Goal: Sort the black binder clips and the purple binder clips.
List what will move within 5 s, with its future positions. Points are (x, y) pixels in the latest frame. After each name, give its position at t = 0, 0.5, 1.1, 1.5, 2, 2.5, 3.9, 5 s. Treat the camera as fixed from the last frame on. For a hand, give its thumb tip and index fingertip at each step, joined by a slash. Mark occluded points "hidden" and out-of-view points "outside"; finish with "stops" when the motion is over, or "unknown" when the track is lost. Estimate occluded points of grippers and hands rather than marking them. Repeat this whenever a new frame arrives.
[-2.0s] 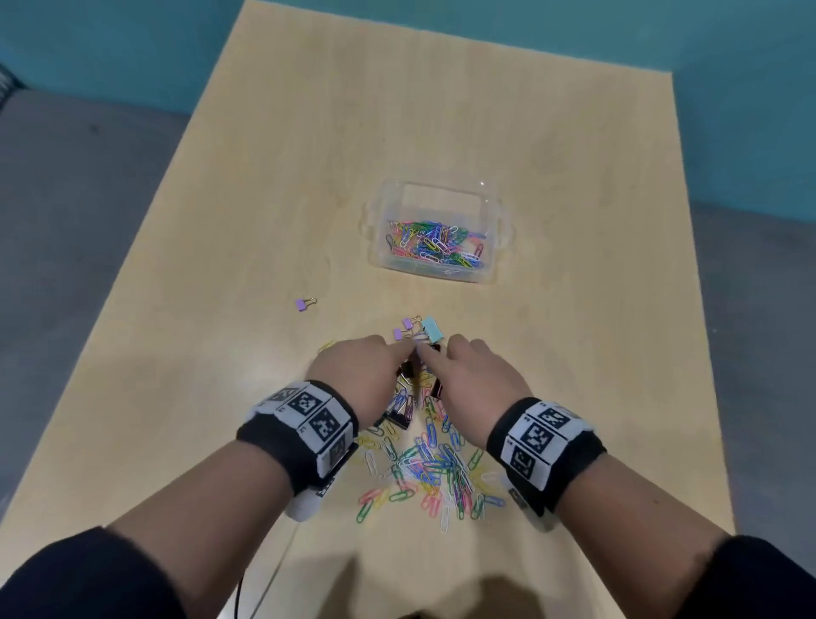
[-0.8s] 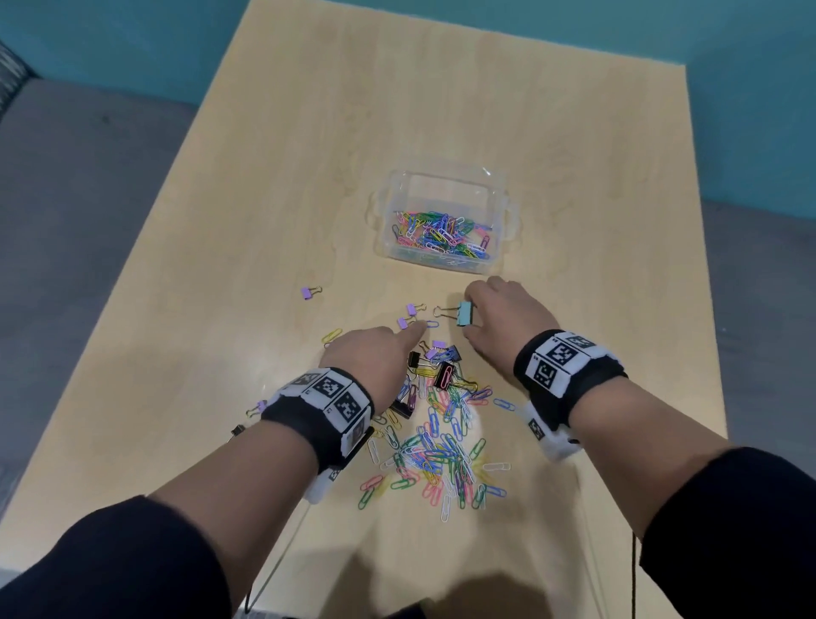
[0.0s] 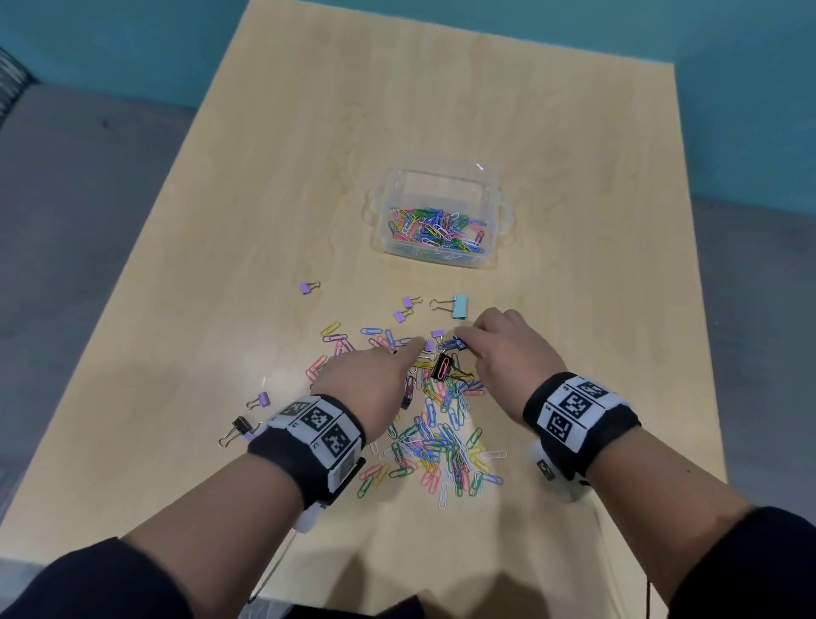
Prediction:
small black binder clip: (454, 343) (458, 344) (484, 323) (486, 324) stops
small black binder clip: hidden hidden hidden (410, 352) (413, 355) (432, 316) stops
small purple binder clip: (437, 334) (437, 334) (437, 334) (446, 302) stops
small purple binder clip: (428, 346) (428, 346) (428, 346) (428, 346) (440, 317) stops
large black binder clip: (400, 398) (400, 398) (400, 398) (400, 398) (400, 398) (400, 398) (370, 406) (246, 374)
large black binder clip: hidden hidden hidden hidden hidden hidden (396, 421) (291, 503)
left hand: (387, 374)/(421, 331) (410, 365)/(434, 347) (401, 369)/(430, 339) (374, 371)/(402, 333) (370, 378)/(395, 344) (366, 390)/(396, 354) (350, 425)/(350, 407) (252, 383)/(261, 375)
right hand: (489, 355)/(458, 334) (472, 345)/(467, 335) (491, 333)/(484, 320) (480, 356)/(439, 308) (468, 358)/(430, 318) (456, 364)/(429, 317) (406, 385)/(380, 344) (310, 516)/(302, 484)

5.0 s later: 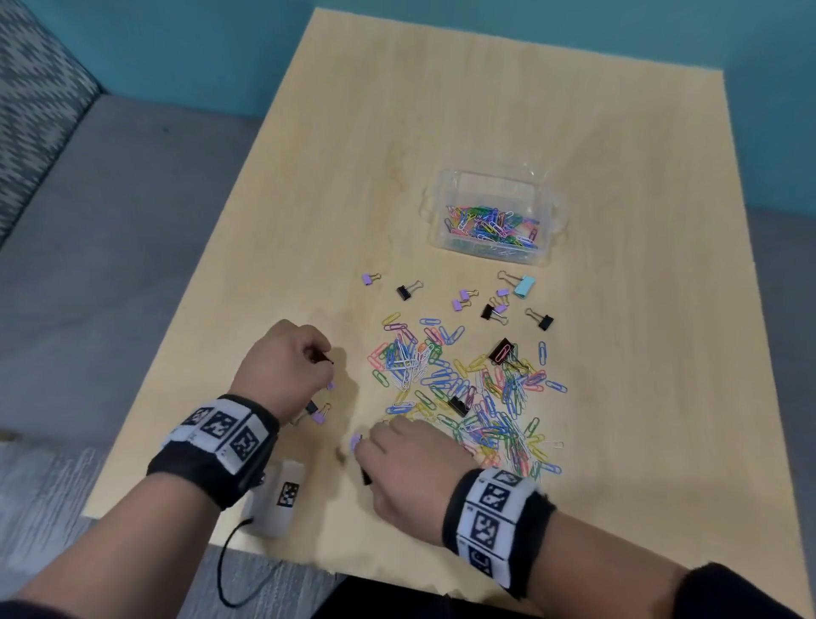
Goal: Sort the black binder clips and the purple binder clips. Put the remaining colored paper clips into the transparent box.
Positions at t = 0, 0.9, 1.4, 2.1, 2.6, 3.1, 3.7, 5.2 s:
large black binder clip: (502, 351) (502, 351) (515, 345) (534, 336) (535, 351) (258, 432) stops
large black binder clip: (366, 476) (335, 464) stops
medium black binder clip: (458, 406) (472, 401) (469, 407) (376, 407) (310, 406) stops
bunch of colored paper clips: (465, 389) (465, 389) (465, 389) (465, 389) (465, 389) (465, 389) (465, 389) (455, 409)
left hand: (324, 365)/(333, 357) (456, 401)/(458, 397) (457, 405)/(462, 398) (402, 384)/(413, 380) (315, 416)/(324, 399) (337, 409)/(343, 399) (499, 386)/(493, 378) (428, 407)/(419, 366)
right hand: (381, 491)/(373, 461) (529, 398)/(531, 388) (499, 352)/(496, 344) (538, 320)/(524, 318) (535, 340)/(519, 330) (542, 372)/(526, 337) (562, 421)/(550, 370) (485, 401)/(481, 359)

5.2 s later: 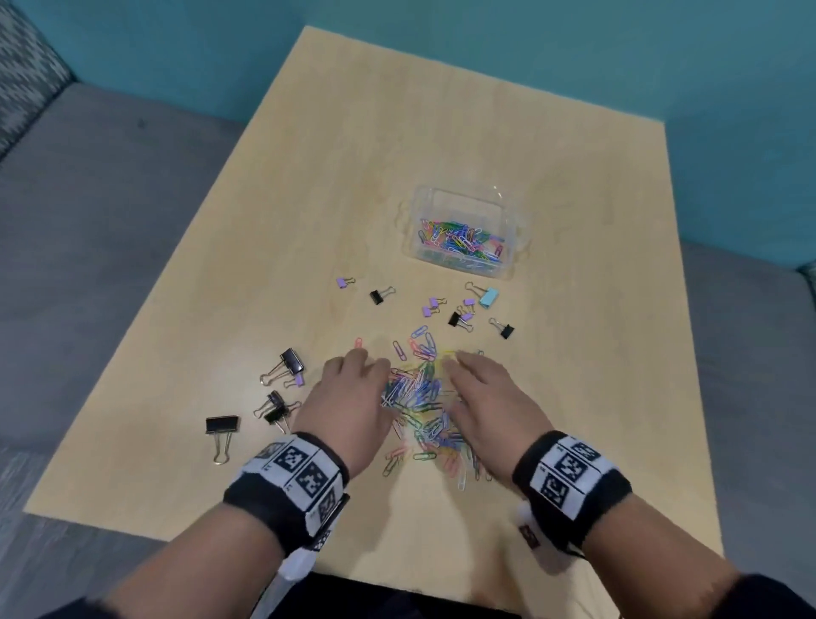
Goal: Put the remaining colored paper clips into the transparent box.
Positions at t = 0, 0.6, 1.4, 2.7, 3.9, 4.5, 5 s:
bunch of colored paper clips: (421, 402) (457, 413) (446, 405) (441, 389) (469, 227) (447, 400) (447, 406)
left hand: (395, 405)/(388, 365) (438, 373)/(433, 329) (424, 476)/(413, 488) (396, 394)/(413, 388) (441, 218)/(448, 209) (410, 332)/(416, 331) (392, 399)/(411, 380)
right hand: (448, 400)/(447, 361) (471, 397)/(470, 363) (498, 505)/(498, 511) (483, 417)/(458, 390) (505, 238)/(508, 228) (495, 352)/(481, 336) (500, 425)/(478, 393)

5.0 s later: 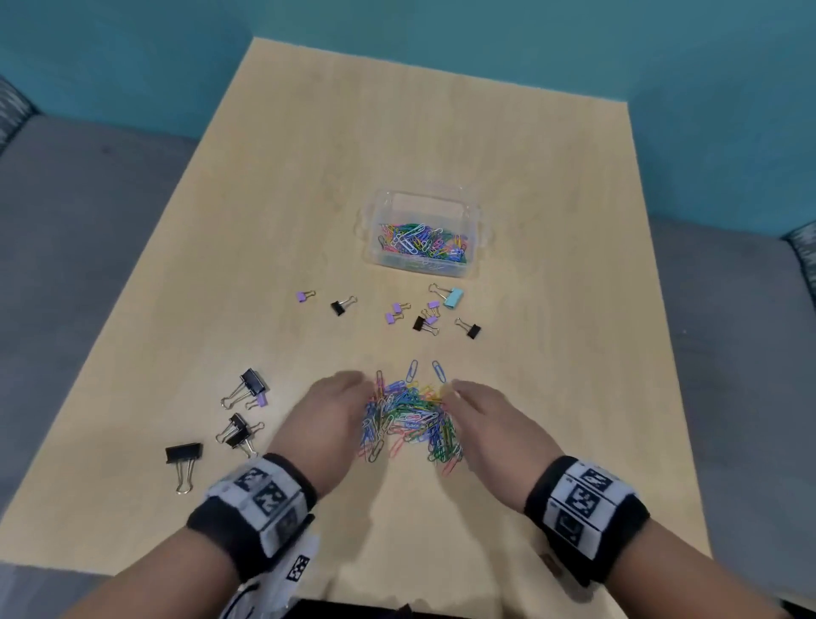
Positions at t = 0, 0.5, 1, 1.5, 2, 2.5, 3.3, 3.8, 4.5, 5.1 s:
bunch of colored paper clips: (411, 415) (402, 415) (408, 413) (408, 400) (412, 402) (396, 300) (410, 412) (412, 419) (422, 408) (419, 410)
left hand: (354, 412)/(374, 390) (341, 414)/(360, 413) (401, 440)/(402, 384) (376, 397)/(388, 391) (370, 396)/(379, 399) (384, 306)/(379, 294) (369, 350)/(379, 327) (370, 439)/(375, 393) (394, 407)/(403, 401) (380, 403)/(394, 402)
right hand: (467, 429)/(445, 398) (452, 438)/(435, 437) (413, 441)/(421, 380) (438, 419)/(427, 397) (446, 408)/(444, 405) (459, 317)/(468, 307) (454, 353)/(443, 348) (469, 437)/(454, 397) (438, 415)/(430, 401) (459, 410)/(452, 409)

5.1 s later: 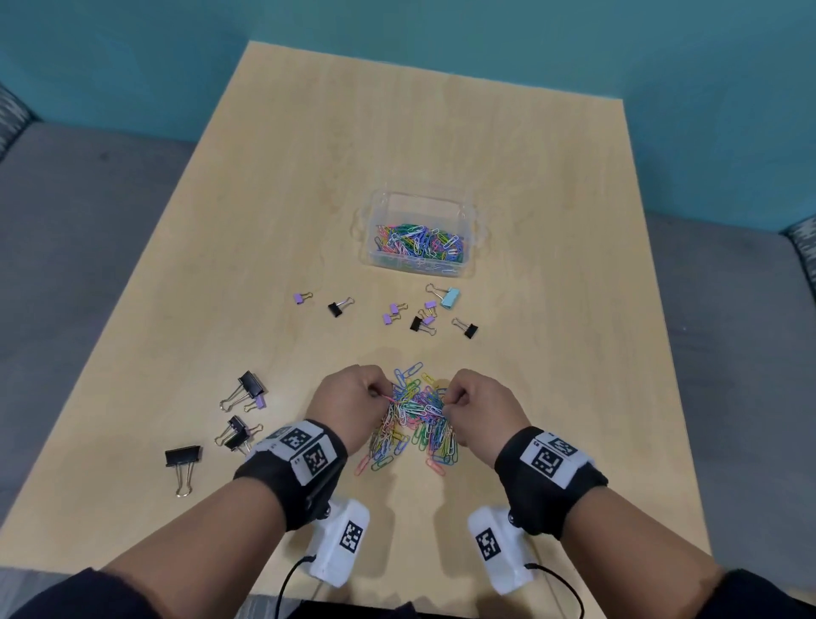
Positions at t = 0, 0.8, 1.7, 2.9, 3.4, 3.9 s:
bunch of colored paper clips: (416, 411) (416, 407) (414, 432) (414, 423) stops
left hand: (377, 404)/(391, 403) (405, 204)/(405, 195) (380, 431)/(395, 413) (379, 414)/(384, 413) (383, 265)/(383, 257) (371, 214)/(379, 203)
right hand: (456, 410)/(449, 409) (450, 207)/(454, 199) (464, 448)/(432, 415) (449, 419)/(453, 418) (465, 268)/(475, 259) (483, 211)/(481, 205)

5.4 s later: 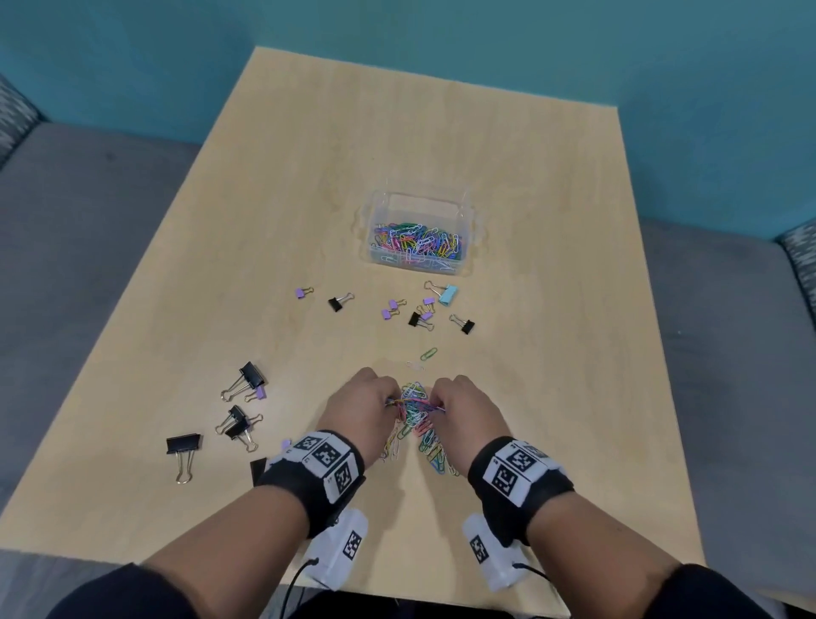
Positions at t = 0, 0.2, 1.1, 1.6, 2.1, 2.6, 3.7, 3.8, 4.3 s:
left hand: (395, 401)/(400, 398) (392, 406)/(401, 401) (409, 218)/(414, 205) (390, 378)/(406, 360) (370, 459)/(377, 400) (402, 405)/(408, 395) (387, 303)/(386, 295) (386, 265)/(384, 254) (408, 208)/(407, 203)
right hand: (440, 410)/(435, 408) (440, 416)/(438, 415) (445, 219)/(448, 214) (457, 391)/(431, 353) (467, 459)/(461, 403) (427, 408)/(425, 399) (458, 314)/(459, 309) (464, 272)/(465, 267) (442, 214)/(449, 214)

